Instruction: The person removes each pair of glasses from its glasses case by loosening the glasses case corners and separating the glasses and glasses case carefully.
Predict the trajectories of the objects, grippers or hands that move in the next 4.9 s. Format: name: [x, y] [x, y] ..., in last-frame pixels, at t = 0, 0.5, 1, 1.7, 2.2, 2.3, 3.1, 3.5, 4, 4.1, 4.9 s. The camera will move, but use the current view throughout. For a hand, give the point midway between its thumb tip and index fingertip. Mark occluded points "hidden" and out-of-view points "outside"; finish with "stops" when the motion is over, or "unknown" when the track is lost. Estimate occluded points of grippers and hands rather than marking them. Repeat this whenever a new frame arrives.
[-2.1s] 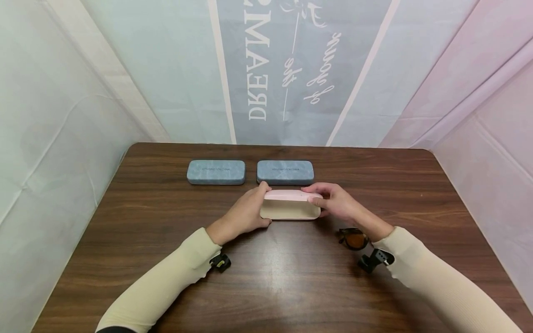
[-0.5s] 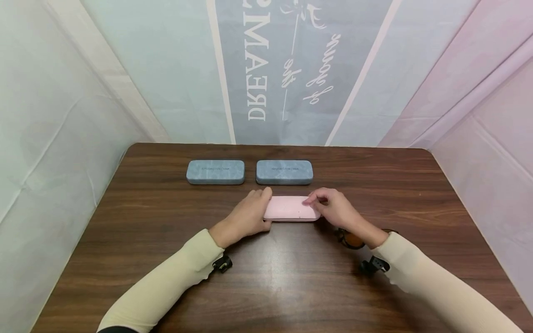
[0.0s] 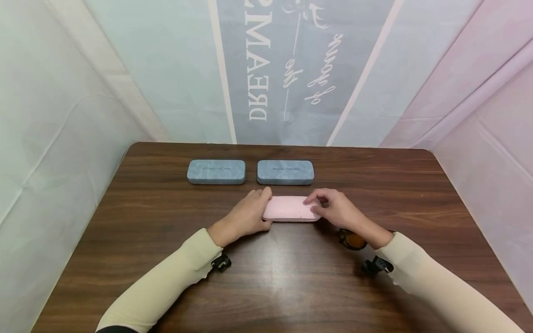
pink glasses case: [291, 208] [291, 208] [290, 208] [291, 208] [291, 208] [291, 208] [291, 208] [294, 207] [305, 201] [310, 199] [337, 183]
left hand: [274, 214] [275, 215] [276, 214] [277, 211] [277, 211] [277, 211] [277, 212] [282, 211] [294, 205] [297, 203] [325, 187]
right hand: [314, 208] [311, 212] [309, 212] [309, 209] [310, 209] [310, 210] [310, 209] [314, 207] [327, 201] [331, 199] [358, 184]

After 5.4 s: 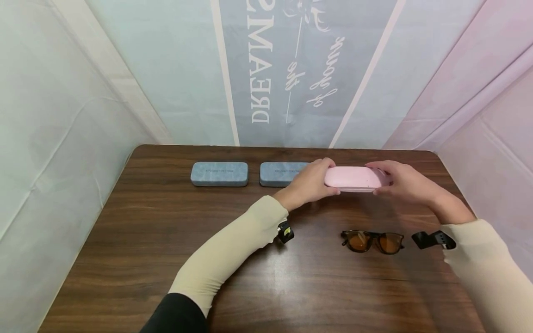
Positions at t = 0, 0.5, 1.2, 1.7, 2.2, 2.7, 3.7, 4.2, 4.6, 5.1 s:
left hand: [343, 179] [350, 175] [348, 182] [347, 180] [347, 176] [346, 176] [359, 176] [351, 172] [339, 170] unknown
right hand: [375, 179] [380, 177] [378, 181] [379, 177] [379, 176] [379, 176] [371, 173] [363, 172] [357, 172] [347, 175]

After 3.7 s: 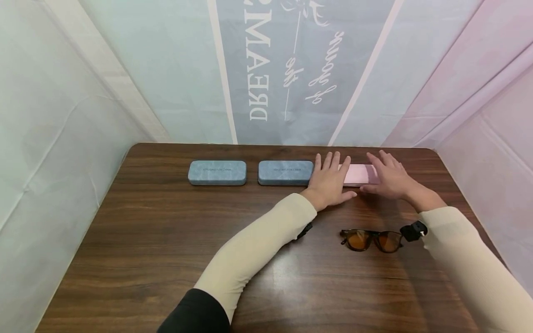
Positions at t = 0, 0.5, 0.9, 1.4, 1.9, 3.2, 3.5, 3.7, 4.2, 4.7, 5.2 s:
blue glasses case: [286, 173] [286, 173] [286, 173] [286, 173] [286, 173] [286, 173] [288, 174] [288, 174] [288, 177] [288, 181] [288, 186]
left hand: [359, 174] [351, 170] [338, 169] unknown
right hand: [371, 171] [363, 170] [357, 170] [347, 173] [339, 174] [303, 177] [302, 177] [303, 177] [305, 179] [306, 183] [305, 189]

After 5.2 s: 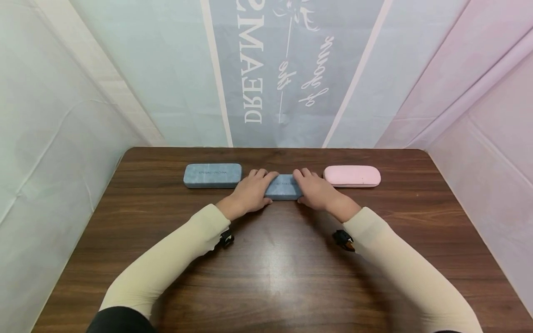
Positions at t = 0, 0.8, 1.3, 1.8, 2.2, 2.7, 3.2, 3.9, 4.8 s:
blue glasses case: [283, 187] [283, 198] [280, 205] stops
left hand: [280, 187] [278, 200] [274, 208] [268, 210] [268, 210] [269, 210] [269, 210] [269, 207] [264, 205]
right hand: [300, 190] [300, 203] [299, 211] [300, 213] [300, 213] [300, 214] [301, 210] [302, 207] [303, 194]

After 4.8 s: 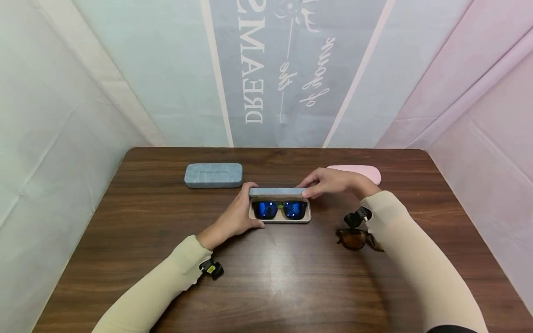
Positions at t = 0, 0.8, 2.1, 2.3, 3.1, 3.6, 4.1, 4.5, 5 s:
right hand: [304, 194] [302, 192] [304, 193] [304, 192] [301, 191] [299, 198] [290, 205] [284, 211] [280, 210]

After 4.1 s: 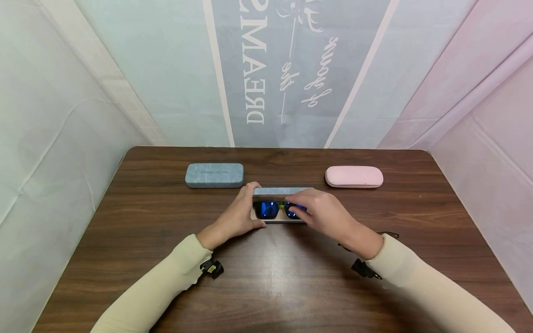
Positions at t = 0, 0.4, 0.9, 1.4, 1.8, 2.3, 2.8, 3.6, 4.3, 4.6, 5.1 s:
right hand: [291, 206] [285, 212] [281, 211] [282, 207] [285, 206] [286, 209] stops

